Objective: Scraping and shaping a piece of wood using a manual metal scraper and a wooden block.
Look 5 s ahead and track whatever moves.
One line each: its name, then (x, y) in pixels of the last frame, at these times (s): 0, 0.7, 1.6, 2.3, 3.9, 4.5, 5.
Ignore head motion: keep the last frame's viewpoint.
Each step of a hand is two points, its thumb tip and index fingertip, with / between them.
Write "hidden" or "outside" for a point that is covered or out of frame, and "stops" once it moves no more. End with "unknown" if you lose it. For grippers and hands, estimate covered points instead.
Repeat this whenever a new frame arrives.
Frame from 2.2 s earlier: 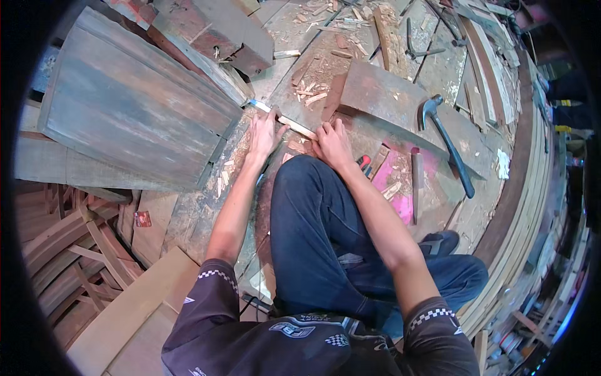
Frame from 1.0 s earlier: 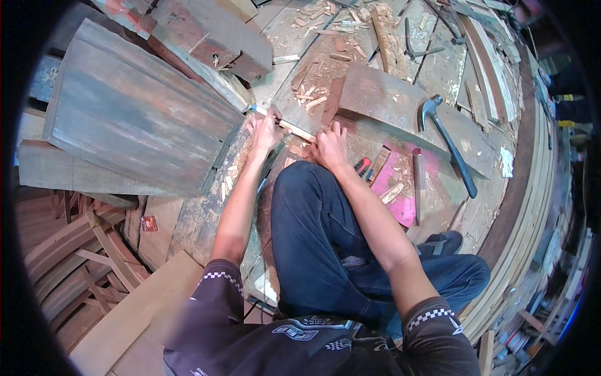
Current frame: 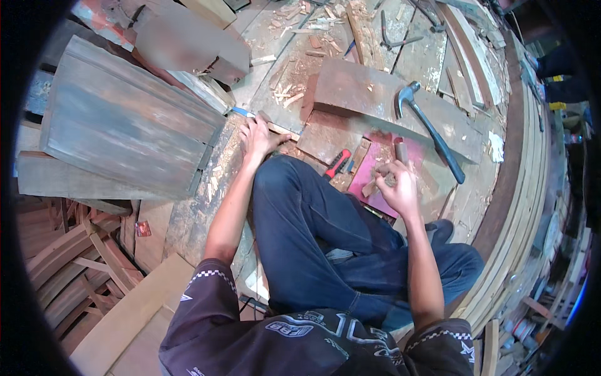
left hand: (288, 139)/(258, 117) (278, 144)/(277, 130) (278, 146)/(272, 128) (278, 143)/(276, 129) (278, 142)/(273, 129) (280, 104)/(274, 98) (279, 72)/(273, 72)
right hand: (380, 177)/(381, 174) (391, 171)/(393, 168) (389, 169)/(391, 167) (385, 174)/(385, 171) stops

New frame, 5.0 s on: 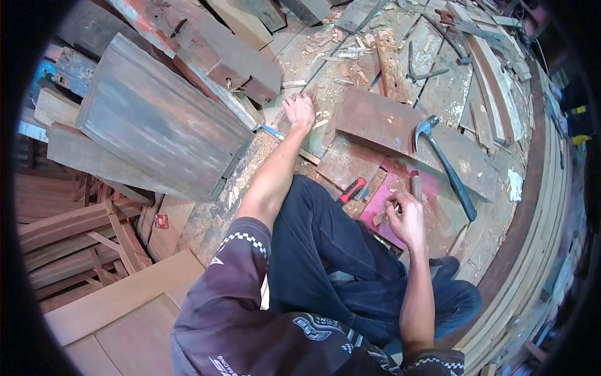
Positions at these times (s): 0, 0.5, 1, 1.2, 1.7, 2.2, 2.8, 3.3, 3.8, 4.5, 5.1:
small wooden block: (294, 84) (293, 78) (298, 82) (285, 118) (274, 139) (278, 139) (273, 136) stops
left hand: (307, 97)/(302, 97) (300, 92)/(294, 76) (302, 88)/(293, 87) (284, 117)/(276, 118) (275, 135)/(265, 136) (278, 139)/(270, 133) (277, 145)/(272, 133) (273, 144)/(269, 133) (276, 141)/(267, 130) (276, 143)/(265, 134) (274, 143)/(265, 135)
right hand: (390, 205)/(392, 202) (387, 207)/(389, 204) (386, 208)/(388, 206) (387, 206)/(390, 204) (383, 210)/(386, 205) (384, 209)/(386, 205) (383, 209)/(386, 206) stops

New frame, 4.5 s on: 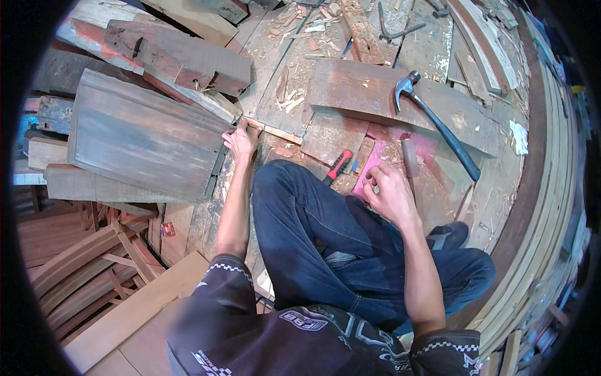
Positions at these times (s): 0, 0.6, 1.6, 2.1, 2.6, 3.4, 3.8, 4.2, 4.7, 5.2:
left hand: (260, 130)/(248, 123) (259, 130)/(249, 124) (260, 125)/(244, 119) (258, 129)/(244, 121) (261, 128)/(249, 117) (259, 128)/(249, 123) (261, 128)/(252, 124) (287, 135)/(254, 115) (293, 138)/(252, 117) (294, 137)/(253, 117)

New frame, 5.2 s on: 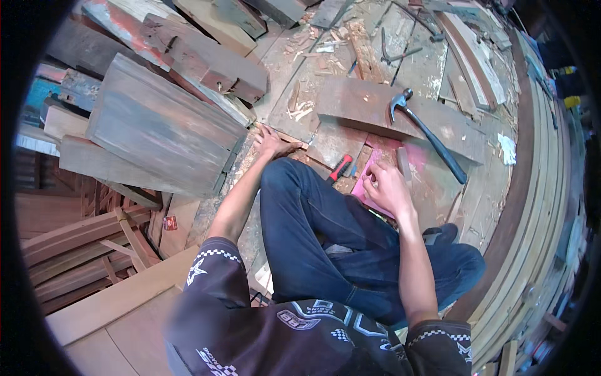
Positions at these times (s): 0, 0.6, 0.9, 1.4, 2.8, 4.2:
red and black handled chisel: (340, 169) (342, 150) (344, 140) (346, 122) (387, 148) (389, 148)
left hand: (299, 144)/(263, 124) (343, 160)/(338, 155) (340, 158)/(338, 155) (340, 100)/(336, 107) (364, 101)/(360, 96) (408, 138)/(409, 138)
right hand: (367, 177)/(372, 175) (372, 172)/(377, 169) (382, 169)/(387, 166) (390, 168)/(398, 163) (384, 166)/(391, 155) (385, 164)/(392, 163)

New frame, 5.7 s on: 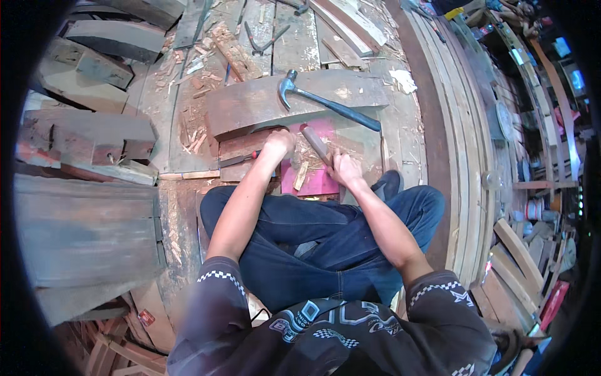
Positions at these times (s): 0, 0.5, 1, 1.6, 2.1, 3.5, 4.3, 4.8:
long metal scraper with wooden handle: (324, 155) (328, 146) (327, 140) (414, 98) (455, 120) (445, 119) (436, 113) (440, 111)
long wooden stick: (385, 155) (385, 155) (385, 155) hidden hidden (386, 116) (401, 173) (403, 166)
left hand: (289, 152)/(286, 146) (290, 175)/(283, 168) (298, 169)/(291, 168) (325, 162)/(321, 159) (368, 157)/(381, 154) (363, 51)/(376, 48) (393, 143)/(398, 139) (396, 149)/(403, 148)
right hand: (329, 166)/(336, 159) (329, 154)/(334, 148) (329, 152)/(334, 146) (411, 121)/(404, 125) (460, 128)/(453, 122) (446, 124)/(439, 126) (435, 117)/(431, 121) (438, 117)/(433, 121)

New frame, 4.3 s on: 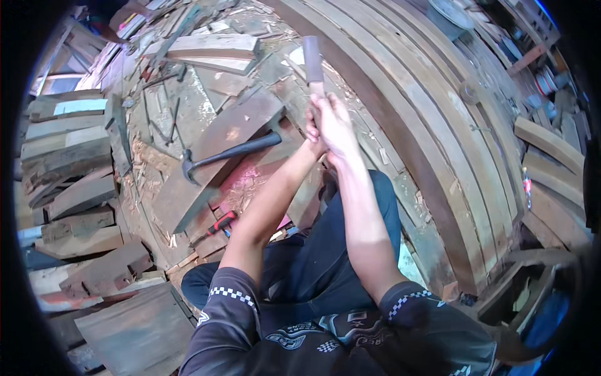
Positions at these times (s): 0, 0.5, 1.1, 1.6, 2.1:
long metal scraper with wooden handle: (316, 87) (318, 83) (318, 79) (309, 90) (284, 123)
long wooden stick: (362, 156) (362, 146) (314, 107) (271, 188) (247, 207)
left hand: (335, 131)/(340, 123) (346, 133)/(354, 125) (297, 112)/(302, 100) (268, 194)/(265, 180) (264, 196)/(257, 188)
right hand: (313, 96)/(315, 103) (314, 94)/(316, 102) (316, 90)/(317, 94) (308, 99)/(314, 100) (294, 127)/(295, 130)

